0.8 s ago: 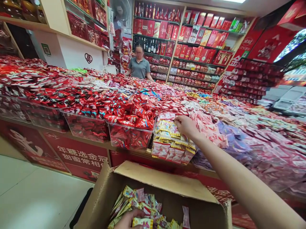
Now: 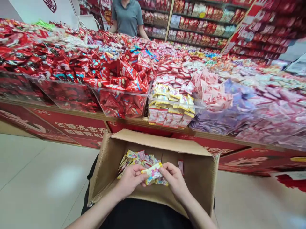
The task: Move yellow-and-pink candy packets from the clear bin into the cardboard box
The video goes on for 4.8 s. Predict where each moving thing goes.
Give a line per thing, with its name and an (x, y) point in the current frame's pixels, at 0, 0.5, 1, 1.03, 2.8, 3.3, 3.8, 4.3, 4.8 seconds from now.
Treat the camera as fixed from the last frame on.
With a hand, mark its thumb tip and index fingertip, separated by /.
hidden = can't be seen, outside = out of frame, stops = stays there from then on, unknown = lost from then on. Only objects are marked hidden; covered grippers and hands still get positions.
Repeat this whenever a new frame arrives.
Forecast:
yellow candy packet: (153, 173) (193, 85) (186, 93) (186, 93) hidden hidden hidden hidden hidden
pink candy packet with red ends: hidden hidden hidden hidden (157, 94) (151, 105) (153, 107) stops
pink candy packet with red ends: hidden hidden hidden hidden (135, 166) (135, 166) (142, 163) (155, 158) (161, 145)
left hand: (149, 175)/(149, 175) (145, 176)/(147, 174) (135, 172)/(137, 168) (134, 172)/(137, 167) (138, 172)/(140, 167) (139, 171)/(140, 166) unknown
right hand: (159, 168)/(159, 173) (195, 83)/(193, 80) unknown

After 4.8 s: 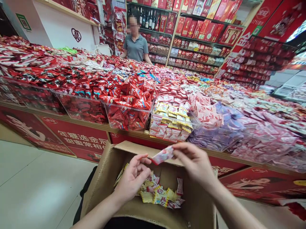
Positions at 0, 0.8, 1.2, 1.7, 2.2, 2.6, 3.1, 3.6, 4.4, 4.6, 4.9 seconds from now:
pink candy packet with red ends: (163, 155) (164, 121) (163, 122) (164, 123) (164, 123) (164, 123) (164, 123) hidden hidden hidden hidden
pink candy packet with red ends: hidden hidden hidden hidden (144, 175) (149, 183) (159, 178) (159, 192) (175, 115) (173, 119) (172, 121)
left hand: (149, 169)/(148, 157) (141, 185)/(141, 184) (140, 187)/(141, 186) (133, 176)/(136, 168) (134, 177)/(136, 168) (149, 182)/(150, 180) (156, 184)/(155, 182) (156, 188)/(156, 191) (139, 188)/(141, 189) (139, 191)/(141, 191) (139, 192)/(141, 193)
right hand: (177, 150)/(174, 146) (168, 116)/(166, 117) (165, 116)/(166, 119) (163, 198)/(159, 194) (149, 173)/(147, 174) (152, 174)/(153, 176) (166, 173)/(165, 177) (160, 198)/(158, 193) (180, 111)/(178, 113) (177, 114)/(176, 118) (177, 118)/(175, 120)

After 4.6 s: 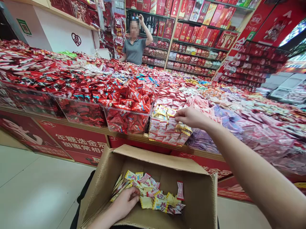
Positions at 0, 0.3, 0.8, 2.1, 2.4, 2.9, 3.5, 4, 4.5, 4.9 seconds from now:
pink candy packet with red ends: hidden hidden hidden hidden hidden hidden (143, 184) (138, 190) (149, 200) (163, 188)
left hand: (139, 197)/(141, 198) (139, 199)/(141, 199) (138, 202)/(140, 201) (138, 194)/(141, 187) (141, 183)/(143, 180) (139, 184)/(141, 180) (143, 181)/(141, 180) (137, 180)/(138, 172) (153, 200)/(150, 171) (151, 201)/(154, 190)
right hand: (177, 118)/(176, 121) (177, 121)/(175, 123) (178, 124)/(174, 124) (158, 181)/(157, 183) (152, 183)/(148, 177) (144, 190)/(144, 187) (144, 185)/(144, 184) (139, 200)/(135, 183) (150, 190)/(146, 188) (171, 185)/(167, 184)

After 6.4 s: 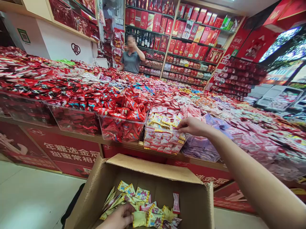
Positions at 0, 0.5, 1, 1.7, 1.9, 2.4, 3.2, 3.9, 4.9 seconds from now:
pink candy packet with red ends: hidden hidden hidden (147, 208) (148, 205) (142, 204) (144, 199) (155, 220) (185, 132)
left hand: (134, 218)/(135, 215) (135, 216)/(136, 214) (130, 215)/(133, 210) (121, 207)/(124, 200) (128, 204)/(131, 194) (142, 195)/(143, 204) (143, 201)/(142, 188) (149, 224)/(152, 194) (131, 221)/(134, 215)
right hand: (179, 132)/(178, 132) (178, 133)/(176, 134) (164, 201)/(160, 201) (151, 213)/(150, 209) (150, 208)/(150, 206) (147, 202)/(146, 209) (148, 208)/(152, 193) (162, 220)/(153, 192) (187, 129)/(186, 127)

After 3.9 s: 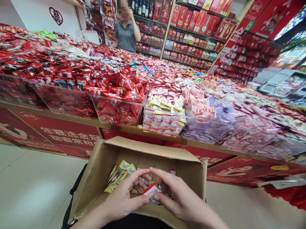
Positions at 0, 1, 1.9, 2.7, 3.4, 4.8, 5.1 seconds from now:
pink candy packet with red ends: (153, 193) (185, 113) (183, 119) hidden hidden hidden hidden
left hand: (148, 197)/(150, 172) (132, 193)/(134, 188) stops
right hand: (159, 193)/(151, 170) (188, 110)/(186, 109) (187, 115)/(183, 117) (171, 115)/(178, 121) (163, 118)/(166, 119) (162, 117)/(163, 118) (162, 117)/(162, 119)

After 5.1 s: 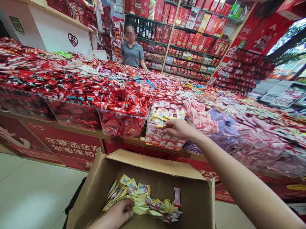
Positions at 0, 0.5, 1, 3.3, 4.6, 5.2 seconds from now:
right hand: (165, 130)/(165, 131) (165, 130)/(166, 130) (165, 130)/(166, 131) (146, 192)/(139, 192) (161, 129)/(164, 129) (161, 130)/(166, 130)

